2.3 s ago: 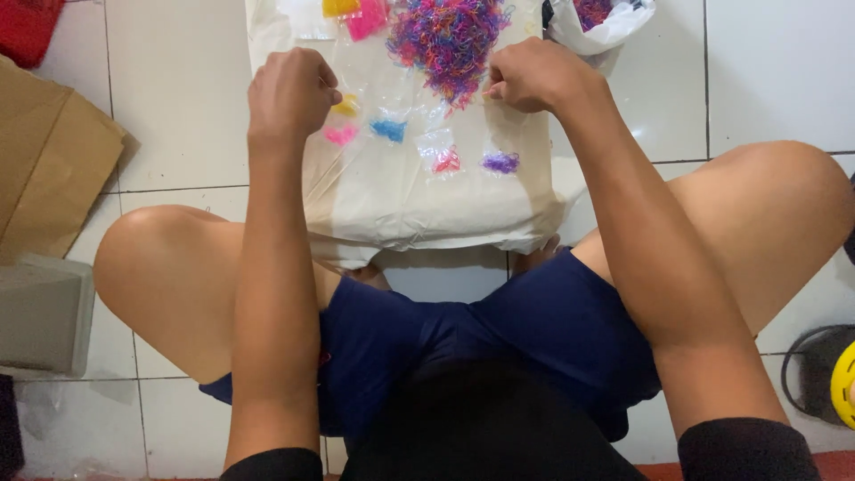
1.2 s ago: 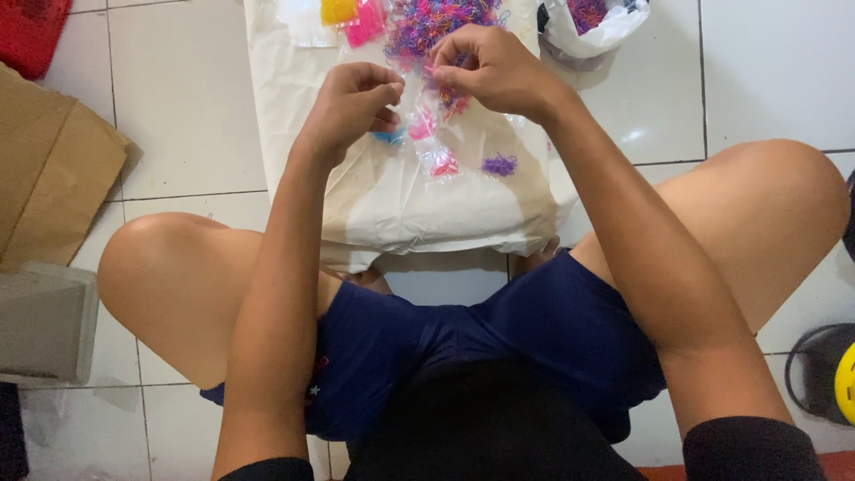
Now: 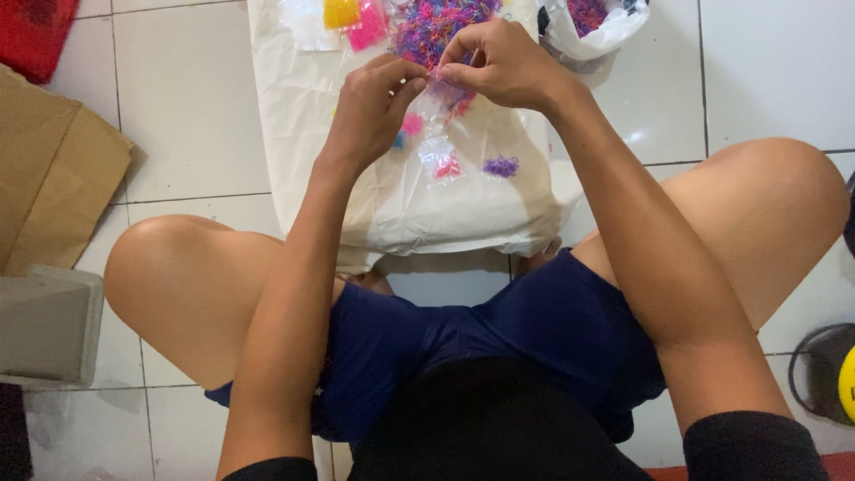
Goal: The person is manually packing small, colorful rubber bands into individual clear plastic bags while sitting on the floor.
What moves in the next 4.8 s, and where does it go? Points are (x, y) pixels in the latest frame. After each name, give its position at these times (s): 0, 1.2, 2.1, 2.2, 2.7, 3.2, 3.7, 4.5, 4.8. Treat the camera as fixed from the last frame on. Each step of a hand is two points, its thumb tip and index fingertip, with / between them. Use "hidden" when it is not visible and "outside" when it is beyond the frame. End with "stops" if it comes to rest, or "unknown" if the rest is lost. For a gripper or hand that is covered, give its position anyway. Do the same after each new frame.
small clear bag of pink rubber bands: (415, 114) (423, 118) (437, 118) (433, 119) (436, 109) (446, 99) (445, 84) (431, 120) (425, 105)
left hand: (419, 84)/(424, 77) (424, 84)/(422, 81) (429, 85)/(425, 85) (427, 86)/(427, 83) (429, 84)/(429, 65) (437, 120)/(440, 90) (440, 112)/(436, 70) (432, 118)/(377, 88) (407, 95)/(397, 72)
right hand: (447, 77)/(449, 71) (437, 64)/(454, 79) (430, 90)/(441, 80) (434, 89)/(439, 80) (447, 69)/(446, 68) (446, 47)/(449, 64) (441, 66)/(450, 67) (425, 85)/(444, 86) (423, 72)/(435, 86)

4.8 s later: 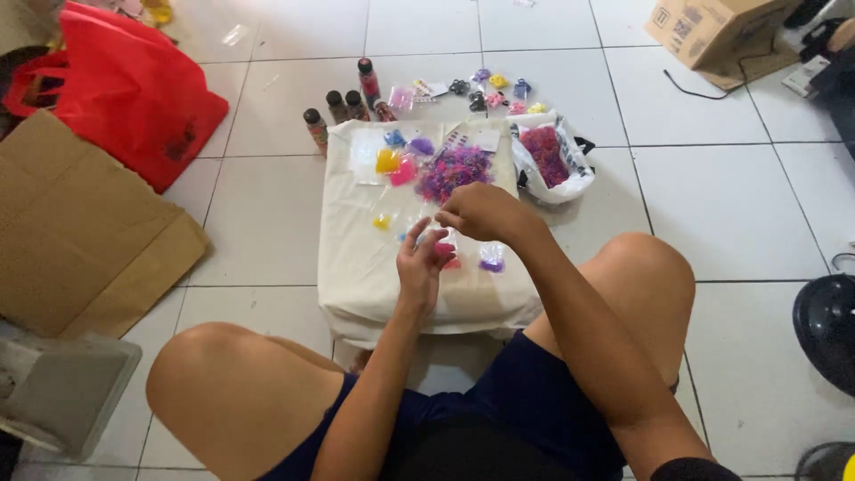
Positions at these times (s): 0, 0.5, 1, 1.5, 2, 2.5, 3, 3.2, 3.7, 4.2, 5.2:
small clear bag of pink rubber bands: (442, 244) (436, 234) (432, 230) (397, 217) (379, 220) (374, 221) (387, 221) (389, 223) (397, 241) (405, 260) (405, 260)
small clear bag of red rubber bands: (452, 262) (452, 262) (452, 262) (452, 262) (452, 262) (452, 262) (452, 262) (452, 262) (452, 262) (452, 262) (478, 248)
left hand: (431, 233)/(426, 220) (419, 226)/(420, 221) (420, 228)/(417, 218) (382, 211)/(369, 198) (362, 205)/(347, 199) (358, 204)/(345, 203) (373, 204)/(358, 200) (375, 204)/(360, 202) (405, 250)/(382, 230) (468, 265)/(449, 247) (482, 252)/(473, 236)
right hand: (443, 218)/(450, 228) (434, 205)/(449, 225) (432, 195)/(443, 211) (508, 211)/(497, 207) (456, 276)/(447, 259) (503, 233)/(498, 226) (478, 245)/(472, 245) (478, 245)/(473, 244) (468, 245)/(464, 243) (479, 244)/(473, 239) (500, 227)/(500, 219)

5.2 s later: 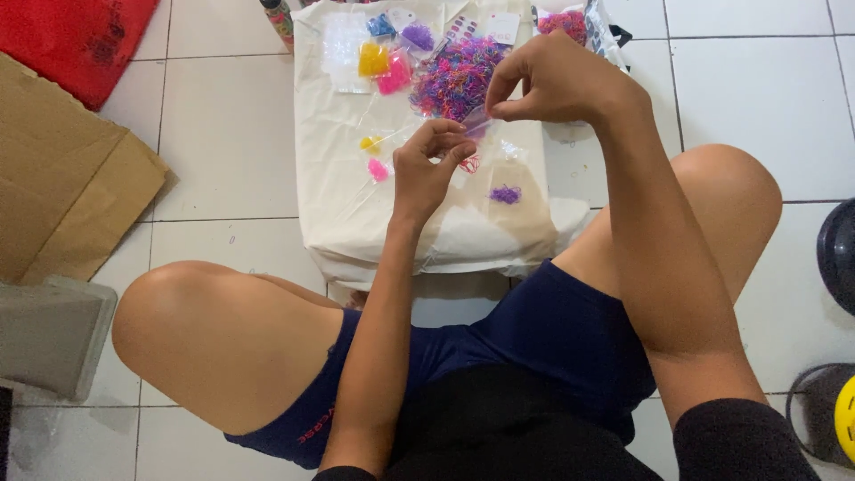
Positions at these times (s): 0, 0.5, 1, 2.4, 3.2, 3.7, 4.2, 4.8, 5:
small clear bag of red rubber bands: (470, 147) (471, 147) (469, 131) (431, 121) (473, 143) (475, 145) (460, 143) (390, 125) (386, 119)
left hand: (474, 151)/(463, 131) (472, 149)/(462, 130) (465, 147)/(461, 120) (431, 119)/(413, 103) (478, 149)/(467, 125) (481, 151)/(469, 126) (488, 164)/(462, 109) (403, 111)/(383, 95) (402, 108)/(384, 92)
right hand: (497, 116)/(497, 106) (499, 121)/(493, 110) (479, 96)/(476, 90) (469, 118)/(467, 114) (480, 101)/(486, 96) (488, 108)/(488, 103) (487, 117)/(490, 110) (484, 134)/(474, 131) (471, 142)/(468, 141)

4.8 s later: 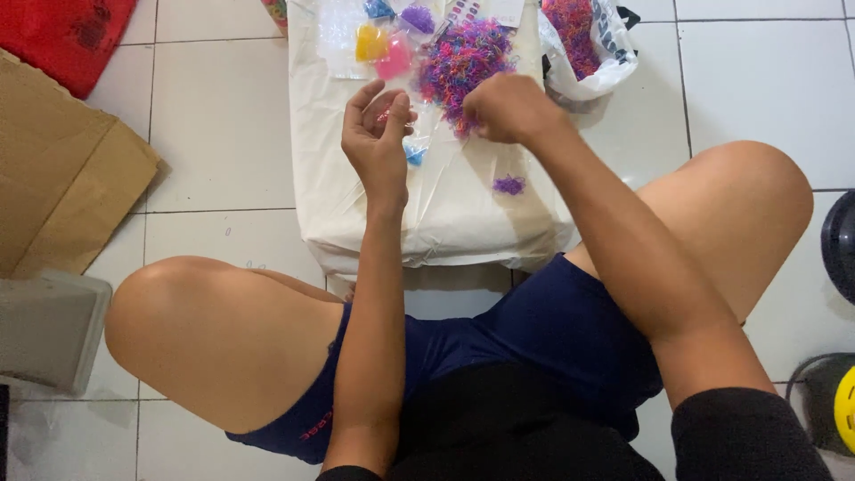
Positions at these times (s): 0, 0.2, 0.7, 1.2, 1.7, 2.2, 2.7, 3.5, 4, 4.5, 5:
small clear bag of pink rubber bands: (380, 159) (380, 159) (380, 159) (380, 159) (380, 159) hidden hidden (402, 162) (416, 151) (428, 148) (434, 147)
small clear bag of red rubber bands: (390, 115) (385, 109) (390, 102) (400, 110) (456, 179) stops
left hand: (403, 100)/(382, 84) (403, 98)/(383, 81) (404, 97)/(387, 80) (418, 104)/(402, 88) (457, 178)/(452, 150) (361, 132)/(332, 96) (363, 152)/(366, 148) (394, 152)/(395, 141) (414, 147)/(410, 131) (424, 145)/(420, 129) (429, 146)/(426, 128)
right hand: (485, 125)/(475, 122) (471, 133)/(469, 132) (476, 110)/(473, 103) (479, 111)/(475, 103) (485, 110)/(476, 102) (474, 104)/(464, 94) (472, 97)/(465, 91) (475, 92)/(470, 86) (461, 94)/(458, 83) (469, 100)/(461, 90) (458, 97)/(454, 85)

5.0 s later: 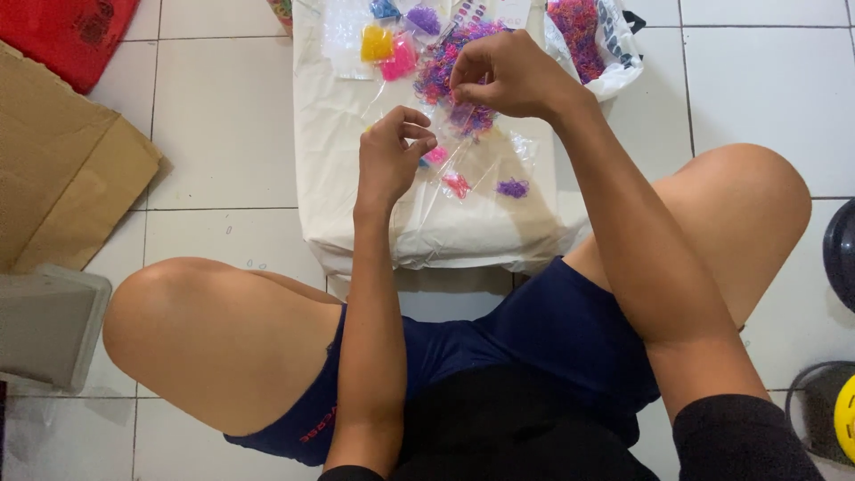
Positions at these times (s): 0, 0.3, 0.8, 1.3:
small clear bag of pink rubber bands: (436, 148) (436, 149) (439, 139) (437, 124)
left hand: (431, 147)/(428, 129) (431, 147)/(427, 126) (435, 139)/(427, 120) (449, 146)/(442, 117)

